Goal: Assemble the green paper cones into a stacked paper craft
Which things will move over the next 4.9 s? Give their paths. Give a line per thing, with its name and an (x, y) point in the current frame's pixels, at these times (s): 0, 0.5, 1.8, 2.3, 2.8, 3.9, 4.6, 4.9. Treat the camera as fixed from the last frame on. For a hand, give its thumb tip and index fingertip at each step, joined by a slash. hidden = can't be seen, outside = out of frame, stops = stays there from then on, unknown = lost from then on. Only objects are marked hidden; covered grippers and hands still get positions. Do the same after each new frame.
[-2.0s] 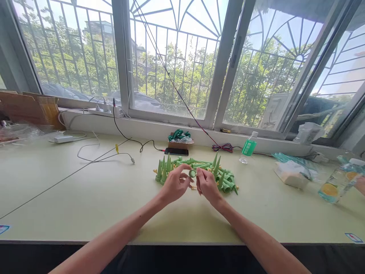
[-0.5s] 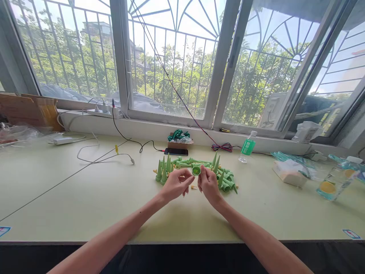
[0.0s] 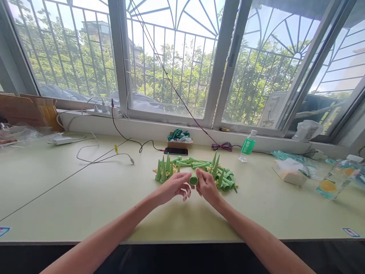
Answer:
green paper cone: (193, 180) (191, 175) (191, 178) (191, 173) (192, 171) (185, 177) stops
left hand: (193, 173)/(195, 184) (196, 181)/(193, 184) (196, 183)/(197, 184) (196, 179)/(197, 181) (194, 177)/(198, 182) (188, 181)/(188, 181) (188, 175)/(187, 166) (189, 175)/(187, 166)
right hand: (196, 169)/(198, 183) (193, 170)/(197, 185) (194, 172)/(198, 185) (194, 172)/(198, 184) (190, 179)/(193, 185) (195, 173)/(195, 178) (193, 186)/(192, 184) (194, 184)/(194, 185)

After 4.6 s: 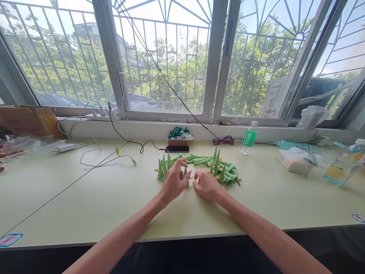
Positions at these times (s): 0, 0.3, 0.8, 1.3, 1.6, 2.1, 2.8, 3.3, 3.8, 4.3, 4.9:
small yellow piece: (194, 183) hidden hidden hidden hidden (193, 168) (194, 171) (193, 170) (192, 171) (192, 171) hidden
left hand: (189, 172)/(187, 163) (190, 172)/(188, 163) (191, 173)/(189, 163) (193, 177)/(191, 164) (192, 180)/(192, 166) (192, 182)/(194, 170) (193, 175)/(191, 170) (192, 172)/(189, 167) (193, 172)/(190, 167) (194, 172)/(190, 168) (193, 172)/(190, 172)
right hand: (196, 182)/(195, 181) (197, 180)/(196, 181) (197, 173)/(198, 175) (197, 170)/(197, 172) (196, 171)/(194, 173) (195, 171)/(194, 174) (196, 169)/(193, 172) (197, 167)/(195, 171) (194, 170)/(192, 173) stops

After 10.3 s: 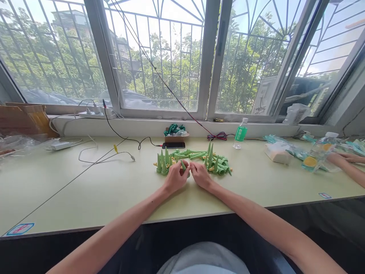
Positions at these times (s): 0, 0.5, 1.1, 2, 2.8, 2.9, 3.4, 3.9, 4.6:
right hand: (190, 163)/(191, 172) (190, 163)/(192, 172) (191, 164)/(195, 174) (192, 164)/(192, 174) (191, 166)/(193, 177) (191, 167)/(194, 177) (188, 170)/(196, 178) (188, 168)/(196, 177) (191, 165)/(196, 174)

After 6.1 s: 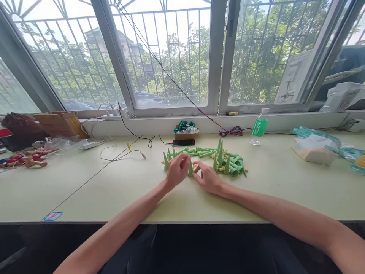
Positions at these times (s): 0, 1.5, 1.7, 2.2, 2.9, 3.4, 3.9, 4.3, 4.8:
green paper cone: (190, 168) (189, 167) (189, 167) (190, 165) (204, 156) (199, 154) stops
left hand: (189, 159)/(189, 163) (193, 160)/(192, 158) (192, 159)/(192, 158) (194, 159)/(192, 159) (208, 150)/(206, 151) (199, 137)/(199, 141) (193, 156)/(193, 153) (198, 156)/(196, 153) (190, 148)/(190, 147)
right hand: (195, 175)/(191, 165) (196, 178)/(189, 172) (195, 176)/(189, 170) (194, 176)/(189, 175) (197, 176)/(190, 169) (195, 176)/(191, 168) (195, 177)/(188, 170) (196, 176)/(188, 172) (194, 175)/(193, 159)

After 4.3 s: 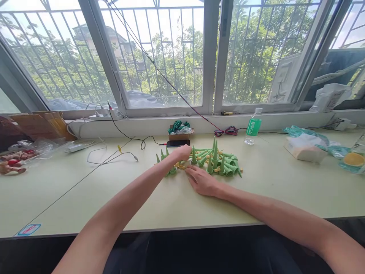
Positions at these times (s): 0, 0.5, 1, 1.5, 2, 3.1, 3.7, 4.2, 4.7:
green paper cone: hidden (188, 143) (187, 165) (187, 171) stops
bunch of green paper cones: (168, 167) (168, 167) (168, 167) (168, 167) (168, 167) (167, 168) (163, 171) (158, 150) (162, 148)
left hand: (193, 158)/(191, 154) (184, 150)/(184, 149) (191, 163)/(182, 164) (169, 151)/(167, 145) (174, 155)/(168, 147) (170, 154)/(171, 153) (166, 150)/(165, 150) (154, 134)/(154, 131) (161, 133)/(163, 131)
right hand: (191, 178)/(183, 175) (189, 177)/(187, 161) (187, 174)/(186, 169) (189, 178)/(190, 176) stops

